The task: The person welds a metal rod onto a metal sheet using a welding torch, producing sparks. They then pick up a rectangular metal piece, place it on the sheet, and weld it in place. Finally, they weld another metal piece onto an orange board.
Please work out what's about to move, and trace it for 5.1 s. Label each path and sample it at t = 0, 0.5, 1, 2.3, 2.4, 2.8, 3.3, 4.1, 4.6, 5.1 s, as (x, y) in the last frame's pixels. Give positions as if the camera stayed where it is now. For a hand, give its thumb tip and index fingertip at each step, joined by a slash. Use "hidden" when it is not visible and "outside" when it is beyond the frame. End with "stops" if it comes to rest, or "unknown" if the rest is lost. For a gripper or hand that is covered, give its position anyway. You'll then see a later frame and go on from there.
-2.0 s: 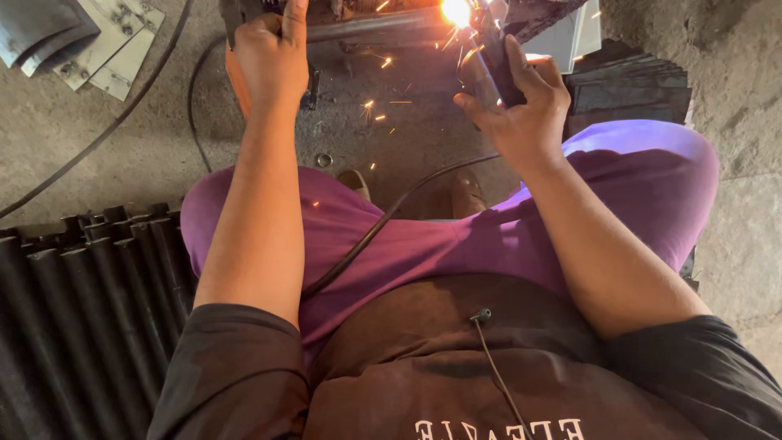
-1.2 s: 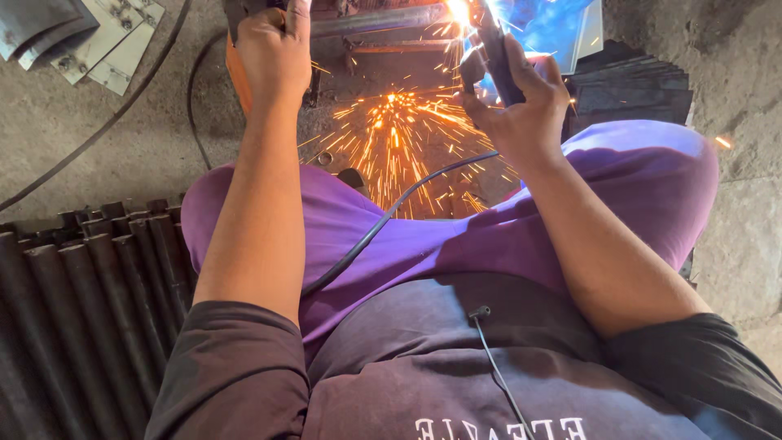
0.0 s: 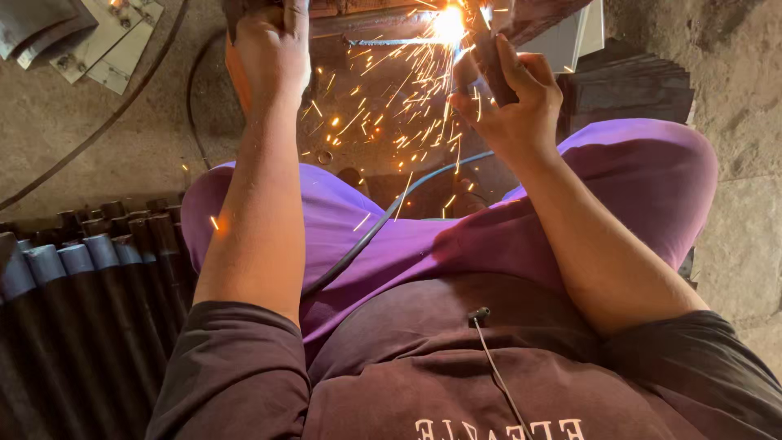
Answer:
black welding electrode holder: (491, 59) (498, 62) (514, 61) (631, 62) (627, 63) (610, 65) (598, 69) (633, 61) (602, 66) (568, 65)
hammer with steel pipe handle: (385, 22) (364, 26) (385, 19) (403, 34) (403, 37) (412, 37) (423, 38) (424, 40) (396, 35) (401, 35)
left hand: outside/(298, 46) outside/(298, 32) outside/(296, 42) (312, 28)/(304, 28) (313, 31)/(303, 28) (340, 46)/(317, 38) (356, 50)/(336, 29) (342, 55)/(316, 39) (327, 51)/(315, 34) (341, 55)/(322, 31)
right hand: (459, 99)/(499, 37) (460, 97)/(504, 37) (472, 90)/(511, 40) (664, 46)/(627, 67) (650, 52)/(618, 69) (618, 61)/(600, 73) (605, 66)/(593, 79) (654, 54)/(633, 68) (596, 68)/(587, 66) (543, 91)/(570, 48)

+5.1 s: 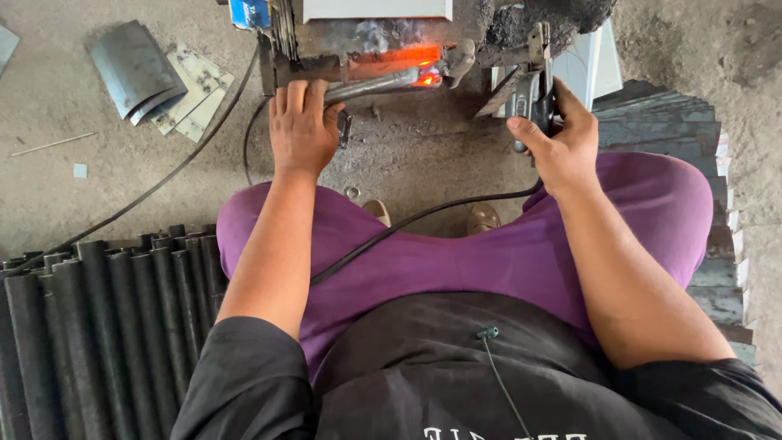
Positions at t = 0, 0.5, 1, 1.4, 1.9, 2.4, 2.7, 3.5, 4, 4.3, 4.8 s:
black welding electrode holder: (536, 93) (539, 95) (545, 89) (561, 90) (564, 94) (568, 94) (582, 95) (499, 97) (405, 102) (383, 105) (366, 108)
hammer with steel pipe handle: (390, 82) (396, 91) (410, 97) (405, 90) (404, 91) (433, 79) (426, 71) (154, 160) (10, 360) outside outside
left hand: (340, 103)/(323, 86) (347, 131)/(336, 126) (361, 133)/(343, 128) (342, 121)/(329, 115) (354, 122)/(337, 116) (405, 152)/(384, 167) (414, 162)/(393, 176) (237, 228)/(250, 253) (157, 361)/(171, 379) outside outside
right hand: (512, 118)/(540, 77) (516, 117)/(540, 78) (523, 113)/(543, 75) (547, 100)/(556, 77) (550, 100)/(557, 82) (569, 101)/(557, 99) (604, 92)/(576, 98) (513, 81)/(501, 85) (415, 116)/(411, 118) (386, 111)/(382, 114) (374, 119)/(371, 117)

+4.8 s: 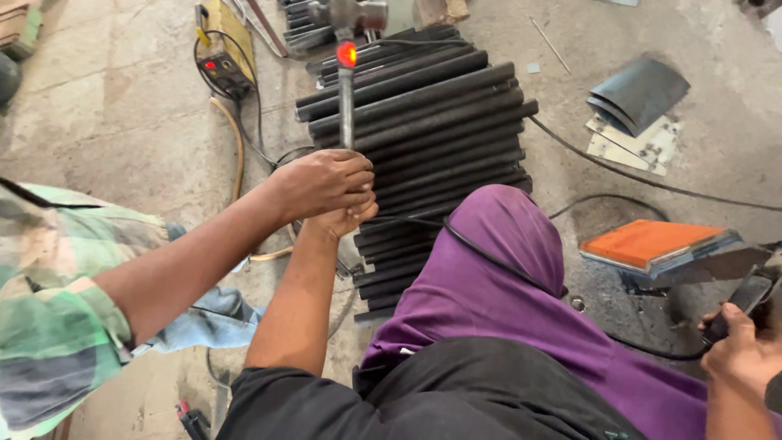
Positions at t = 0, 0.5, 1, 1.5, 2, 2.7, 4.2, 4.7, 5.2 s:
black welding electrode holder: (743, 301) (749, 295) (742, 307) (730, 336) (665, 285) outside outside outside outside
hammer with steel pipe handle: (347, 88) (316, 85) (249, 123) (195, 108) hidden hidden hidden hidden hidden
thin welding electrode rod: hidden hidden hidden hidden hidden hidden hidden outside (729, 364)
left hand: (359, 200)/(367, 192) (338, 179)/(346, 173) (259, 109)/(261, 118) (157, 76)/(169, 91) (366, 150)/(364, 167) (553, 269)/(555, 250) outside outside/(776, 144) outside
right hand: (732, 311)/(731, 307) (730, 315)/(735, 306) (729, 314)/(729, 311) (732, 320)/(721, 321) (654, 284)/(668, 276) outside outside outside outside

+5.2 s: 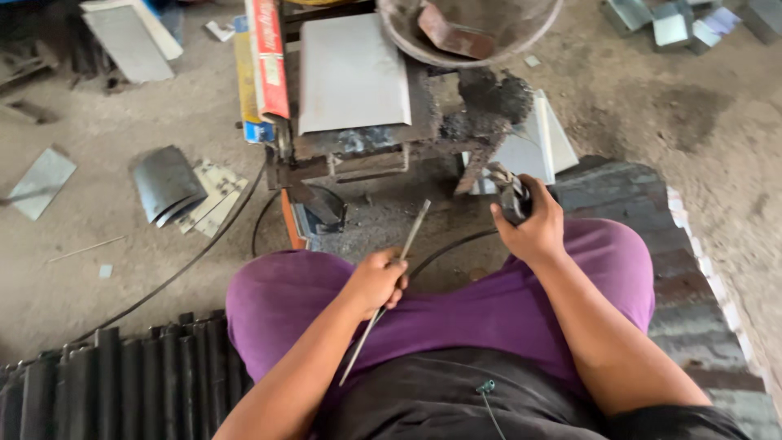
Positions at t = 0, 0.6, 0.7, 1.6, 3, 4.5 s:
black welding electrode holder: (512, 196) (533, 173) (524, 175) (521, 181) (599, 201) (589, 185)
thin welding electrode rod: (386, 288) (416, 217) (418, 219) (414, 201) (585, 93) (569, 87)
light grey metal sheet: (353, 73) (353, 73) (353, 73) (353, 73) (347, 81) (354, 99)
left hand: (402, 258)/(408, 245) (424, 214)/(430, 199) (428, 217)/(433, 200) (407, 211)/(413, 196) (325, 128)/(331, 138) (335, 161)/(341, 169)
right hand: (495, 206)/(518, 177) (520, 190)/(540, 171) (513, 195)/(527, 178) (510, 205)/(514, 181) (623, 181)/(595, 186) (607, 168)/(587, 174)

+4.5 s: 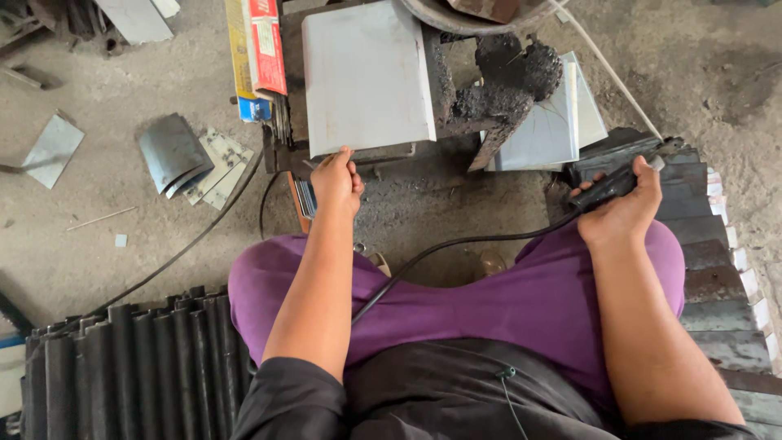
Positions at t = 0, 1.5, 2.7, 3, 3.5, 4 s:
black welding electrode holder: (621, 180) (658, 178) (664, 210) (637, 205) (559, 198) (481, 148)
thin welding electrode rod: (607, 67) (631, 113) (646, 98) (611, 93) (513, 105) (470, 80)
light grey metal sheet: (368, 78) (363, 101) (363, 101) (363, 101) (363, 101) (368, 104)
rusty rectangular metal strip: (485, 9) outside (365, 153) (365, 152) (366, 148) (372, 148)
left hand: (346, 146)/(352, 154) outside (368, 171)/(369, 164) (367, 169)/(361, 163) (366, 166)/(360, 160) (309, 163)/(317, 167)
right hand: (643, 161)/(620, 167) (630, 168)/(659, 166) (670, 201)/(682, 195) (621, 209)/(670, 178) (535, 212)/(556, 181) (497, 143)/(469, 135)

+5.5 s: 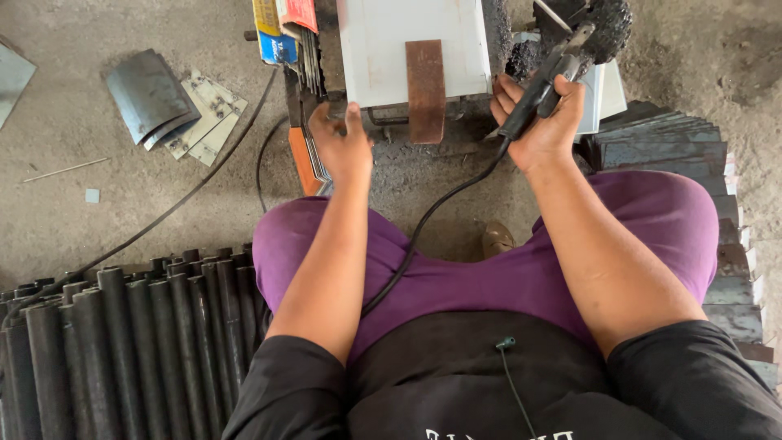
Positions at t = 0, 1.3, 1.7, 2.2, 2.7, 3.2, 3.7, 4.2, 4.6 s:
black welding electrode holder: (544, 86) (613, 110) (540, 82) (534, 81) (535, 85) (549, 80) (686, 102) (638, 177) (585, 194)
thin welding electrode rod: (549, 12) (611, 12) (545, 11) (543, 13) (544, 17) (542, 33) (539, 53) (535, 78) (499, 98)
left hand: (361, 106)/(341, 103) (420, 113)/(411, 101) (419, 118)/(415, 109) (420, 118)/(416, 107) (420, 118)/(417, 109) (421, 116)/(413, 105) stops
right hand: (563, 82)/(528, 71) (629, 111)/(595, 94) (558, 74)/(529, 67) (553, 71)/(523, 69) (553, 76)/(521, 76) (556, 74)/(543, 59) (606, 154)/(720, 87) (583, 207)/(676, 138) (545, 218)/(622, 151)

